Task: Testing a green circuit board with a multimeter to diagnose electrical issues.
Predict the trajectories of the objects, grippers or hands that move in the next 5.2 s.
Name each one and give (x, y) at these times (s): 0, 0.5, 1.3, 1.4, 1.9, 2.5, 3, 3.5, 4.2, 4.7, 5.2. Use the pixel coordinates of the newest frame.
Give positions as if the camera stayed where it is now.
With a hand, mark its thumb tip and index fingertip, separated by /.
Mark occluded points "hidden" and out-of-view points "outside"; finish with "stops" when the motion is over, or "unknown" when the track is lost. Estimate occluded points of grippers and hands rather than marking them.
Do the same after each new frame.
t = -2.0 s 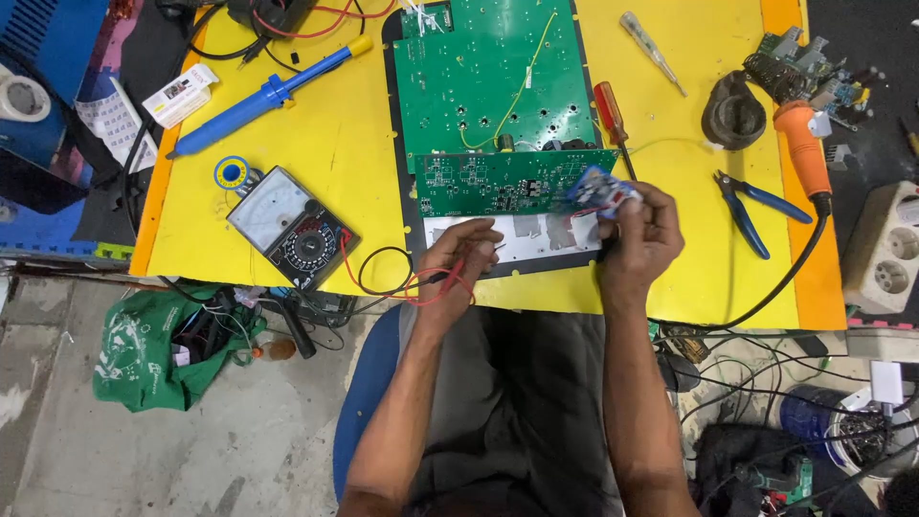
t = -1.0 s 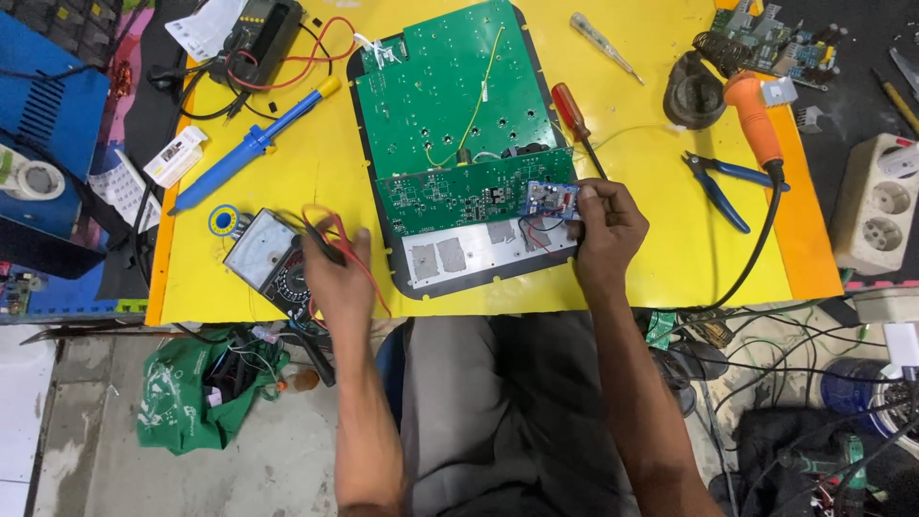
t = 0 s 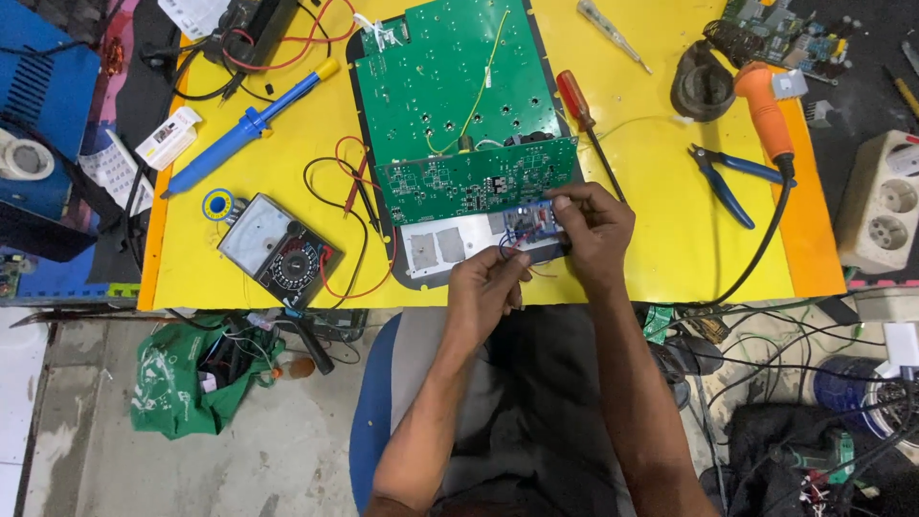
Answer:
small blue circuit module: (533, 221) (517, 231) (520, 218) (521, 214) (524, 217) (523, 209) stops
red multimeter probe: (355, 187) (355, 187) (355, 187) (355, 187) (364, 182) (360, 225) (497, 299) (534, 233) (476, 297) (486, 275) (523, 229)
black multimeter probe: (369, 207) (369, 207) (369, 207) (369, 207) (360, 207) (345, 206) (413, 256) (402, 278) (414, 292) (432, 302) (461, 239)
left hand: (523, 257)/(526, 265) (497, 268)/(505, 275) (352, 214)/(353, 206) (339, 189)/(331, 184) (365, 205)/(353, 194) (365, 222)/(362, 220) (421, 282)/(425, 269) (416, 267)/(410, 268) (421, 290)/(421, 284) (458, 298)/(455, 287) (482, 228)/(478, 213)
right hand: (558, 196)/(549, 194) (545, 208)/(538, 209) (571, 188)/(562, 186) (574, 189)/(568, 181) (581, 173)/(587, 159) (562, 199)/(567, 187) (477, 301)/(471, 278) (527, 235)/(517, 226) (469, 315)/(459, 309) (485, 297)/(484, 287) (512, 229)/(516, 204)

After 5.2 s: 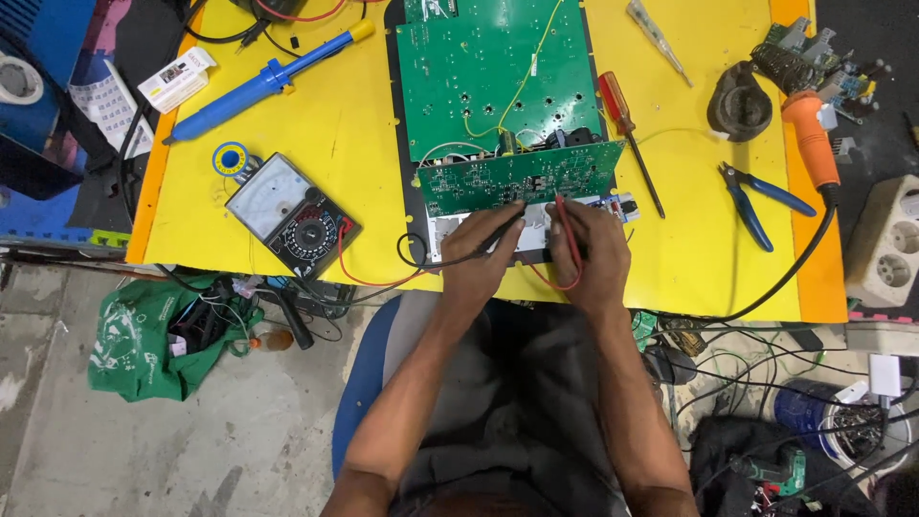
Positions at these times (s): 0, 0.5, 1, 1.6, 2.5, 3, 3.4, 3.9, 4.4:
red multimeter probe: (566, 227) (553, 229) (551, 228) (551, 227) (549, 228) (551, 228) (553, 229) (554, 228) (547, 229)
right hand: (555, 225)/(563, 201) (538, 228)/(546, 207) (534, 228)/(546, 206) (536, 224)/(546, 205) stops

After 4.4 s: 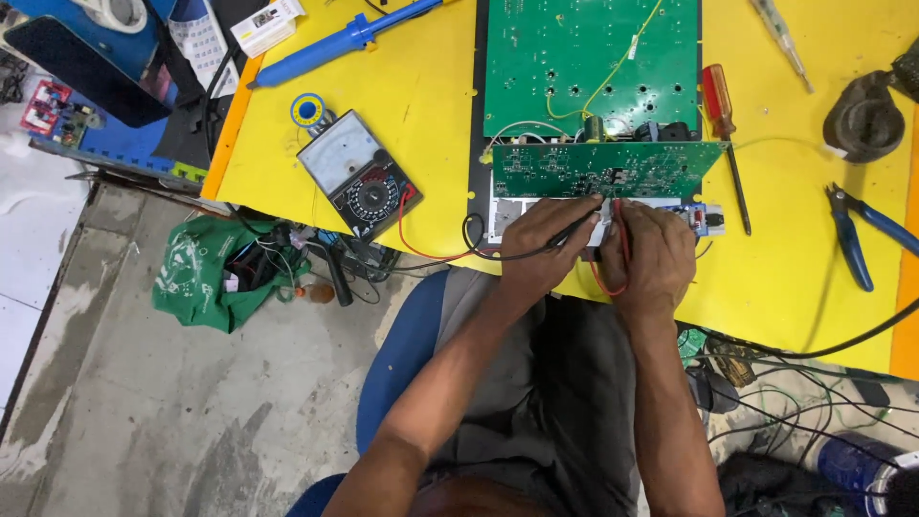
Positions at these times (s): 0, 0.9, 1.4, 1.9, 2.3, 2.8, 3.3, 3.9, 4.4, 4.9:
narrow green circuit board: (605, 169) (605, 169) (600, 168) (602, 154) (591, 124) (577, 118) (582, 110) stops
red multimeter probe: (622, 230) (623, 229) (722, 184) (732, 155) (734, 106) (723, 73) (723, 81) (628, 191) (623, 188) (619, 192)
black multimeter probe: (572, 228) (573, 227) (523, 215) (507, 162) (509, 138) (507, 160) (554, 183) (545, 179) stops
left hand: (595, 216)/(600, 199) (596, 217)/(603, 199) (546, 194)/(544, 177) (539, 149)/(537, 127) (543, 123)/(539, 103) (535, 146)/(531, 125) (588, 169)/(586, 153) (578, 166)/(577, 148) stops
right hand: (615, 221)/(625, 205) (615, 219)/(625, 204) (710, 183)/(739, 163) (726, 133)/(750, 116) (726, 75)/(744, 60) (711, 44)/(729, 20) (703, 48)/(718, 32) (608, 174)/(618, 163) (603, 165)/(615, 155) (599, 167)/(610, 162)

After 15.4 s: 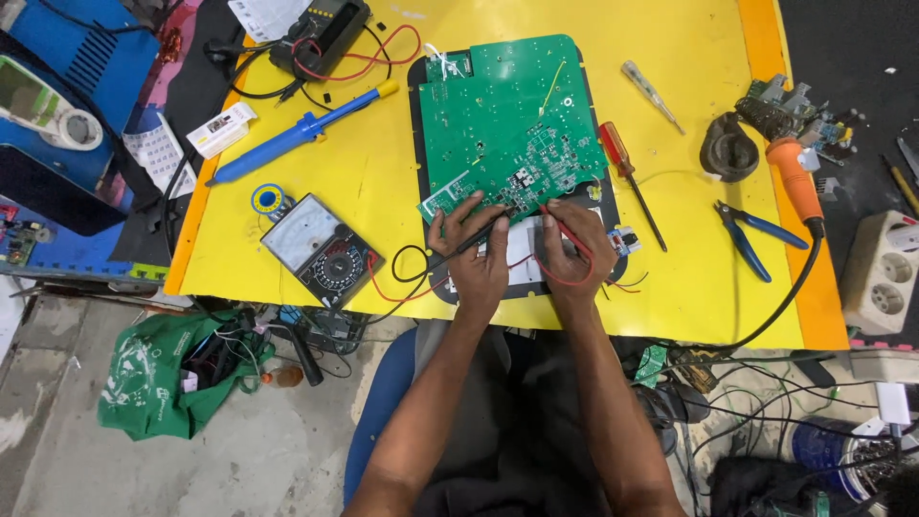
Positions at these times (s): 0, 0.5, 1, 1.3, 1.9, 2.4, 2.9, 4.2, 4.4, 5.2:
left hand: (505, 217)/(505, 211) (522, 220)/(520, 212) (523, 220)/(521, 211) (524, 220)/(522, 208) (526, 220)/(522, 207) (525, 221)/(521, 208) (525, 222)/(523, 210) (524, 220)/(521, 208) (524, 222)/(520, 208) (529, 217)/(525, 208)

